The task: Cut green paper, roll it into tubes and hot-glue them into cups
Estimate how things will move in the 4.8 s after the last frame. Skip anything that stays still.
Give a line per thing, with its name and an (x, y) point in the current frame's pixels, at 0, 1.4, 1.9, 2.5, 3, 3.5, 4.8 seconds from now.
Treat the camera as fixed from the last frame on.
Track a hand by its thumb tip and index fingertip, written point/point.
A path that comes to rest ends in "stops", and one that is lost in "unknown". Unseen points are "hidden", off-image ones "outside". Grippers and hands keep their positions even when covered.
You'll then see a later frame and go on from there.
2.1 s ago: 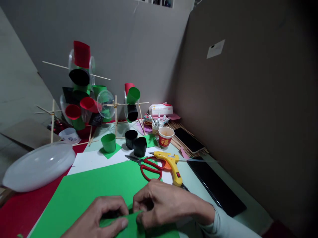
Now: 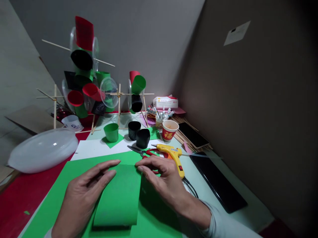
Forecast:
folded green paper piece: (119, 196) (121, 195) (111, 189) (103, 185) (94, 181) (85, 187) (87, 191)
red-handled scissors: (146, 153) (146, 153) (145, 155) (141, 163) (176, 140) (145, 182) (142, 190)
left hand: (118, 168)/(118, 161) (125, 178)/(125, 175) (116, 168)/(106, 165) (114, 167)/(108, 161) (110, 168)/(100, 157) (98, 164)/(96, 154) (101, 168)/(106, 158)
right hand: (138, 166)/(134, 170) (136, 169)/(130, 162) (153, 161)/(151, 160) (152, 170)/(150, 166) (165, 140)/(169, 123) (130, 210)/(137, 182) (128, 222)/(137, 192)

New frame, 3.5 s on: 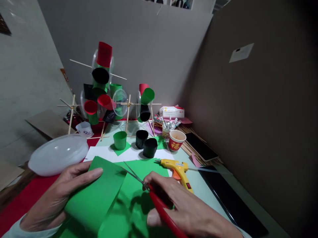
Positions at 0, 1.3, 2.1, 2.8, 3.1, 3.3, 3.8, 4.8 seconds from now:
folded green paper piece: (97, 194) (99, 200) (102, 200) (101, 199) (101, 199) (101, 199) (101, 200) (108, 205)
red-handled scissors: (155, 195) (152, 203) stops
left hand: (110, 173)/(108, 162) (113, 177)/(116, 166) (113, 172)/(118, 166) (113, 173)/(118, 166) (113, 172)/(118, 166) (114, 171)/(118, 166) (115, 175)/(117, 170) (122, 184)/(121, 173)
right hand: (140, 224)/(146, 194) (137, 237)/(145, 205) (139, 217)/(143, 203) (139, 216)/(142, 203) (139, 217)/(144, 204) (139, 214)/(143, 204) (140, 206)/(144, 210) (135, 211)/(143, 208)

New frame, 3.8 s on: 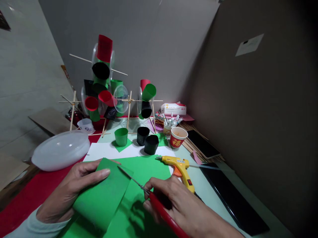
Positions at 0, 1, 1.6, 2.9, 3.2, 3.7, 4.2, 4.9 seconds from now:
folded green paper piece: (103, 195) (110, 200) (113, 204) (120, 210) (119, 208) (91, 194) (84, 202) (120, 203)
red-handled scissors: (154, 200) (153, 199) (153, 202) (152, 206) (156, 191) (155, 183) (154, 184) (151, 176)
left hand: (116, 170)/(119, 165) (124, 180)/(122, 169) (128, 180)/(126, 178) (135, 187)/(124, 191) (133, 188)/(122, 183) (106, 167)/(104, 161) (104, 166)/(97, 169) (130, 184)/(127, 172)
right hand: (142, 201)/(146, 205) (136, 206)/(145, 203) (136, 208)/(145, 203) (137, 205)/(156, 213) (142, 191)/(158, 199) (142, 191)/(159, 184) (152, 189)/(160, 185) (136, 202)/(140, 195)

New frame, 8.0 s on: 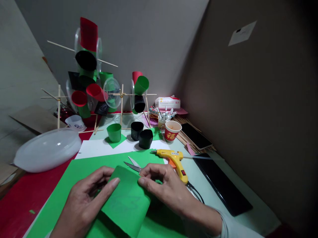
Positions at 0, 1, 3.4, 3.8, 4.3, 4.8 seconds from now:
folded green paper piece: (126, 200) (129, 190) (121, 183) (124, 181) (124, 183) (121, 190)
red-handled scissors: (138, 168) (138, 168) (150, 172) (150, 172) (149, 175) (147, 179)
left hand: (119, 179)/(114, 177) (121, 176)/(121, 165) (112, 172)/(109, 160) (115, 175)/(112, 161) (117, 171)/(114, 159) unknown
right hand: (137, 180)/(141, 185) (141, 175)/(145, 181) (131, 189)/(142, 161) (130, 190)/(145, 162) (129, 193)/(144, 164) (127, 198)/(142, 167)

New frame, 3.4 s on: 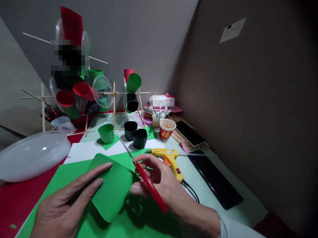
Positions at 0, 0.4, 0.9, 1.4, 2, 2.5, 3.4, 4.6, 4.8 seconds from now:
folded green paper piece: (112, 188) (116, 186) (117, 188) (113, 195) (88, 193) (85, 193) (88, 192) (90, 191) (91, 191)
red-handled scissors: (143, 175) (143, 173) (142, 177) (140, 181) (150, 178) (140, 193) (139, 193) (142, 193) (141, 193)
left hand: (102, 177)/(100, 163) (106, 179)/(103, 165) (109, 175)/(106, 162) unknown
right hand: (122, 196)/(135, 163) (122, 196)/(139, 163) (120, 199)/(137, 166) (119, 204)/(135, 169) (131, 190)/(134, 178) (125, 231)/(130, 195) (126, 223)/(132, 196) (136, 197)/(144, 215) (132, 199)/(146, 213)

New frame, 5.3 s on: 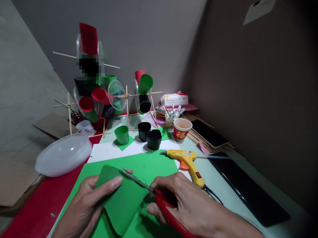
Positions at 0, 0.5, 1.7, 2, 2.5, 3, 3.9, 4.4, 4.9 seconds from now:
folded green paper piece: (122, 198) (124, 200) (127, 205) (127, 206) (132, 209) (133, 210) (135, 213) (137, 215) (134, 214)
left hand: (128, 177)/(125, 175) (130, 178)/(126, 172) (129, 182)/(120, 178) (128, 184)/(119, 179) (131, 188)/(119, 186) (132, 188)/(123, 185) (135, 191)/(126, 187) (138, 193)/(125, 194) (136, 190)/(128, 186)
right hand: (146, 208)/(160, 211) (149, 204)/(164, 218) (157, 204)/(156, 210) (151, 214)/(155, 207) (157, 208)/(158, 212) (158, 207)/(153, 206) (159, 229)/(159, 209) (155, 206)/(159, 210) (154, 200)/(161, 207)

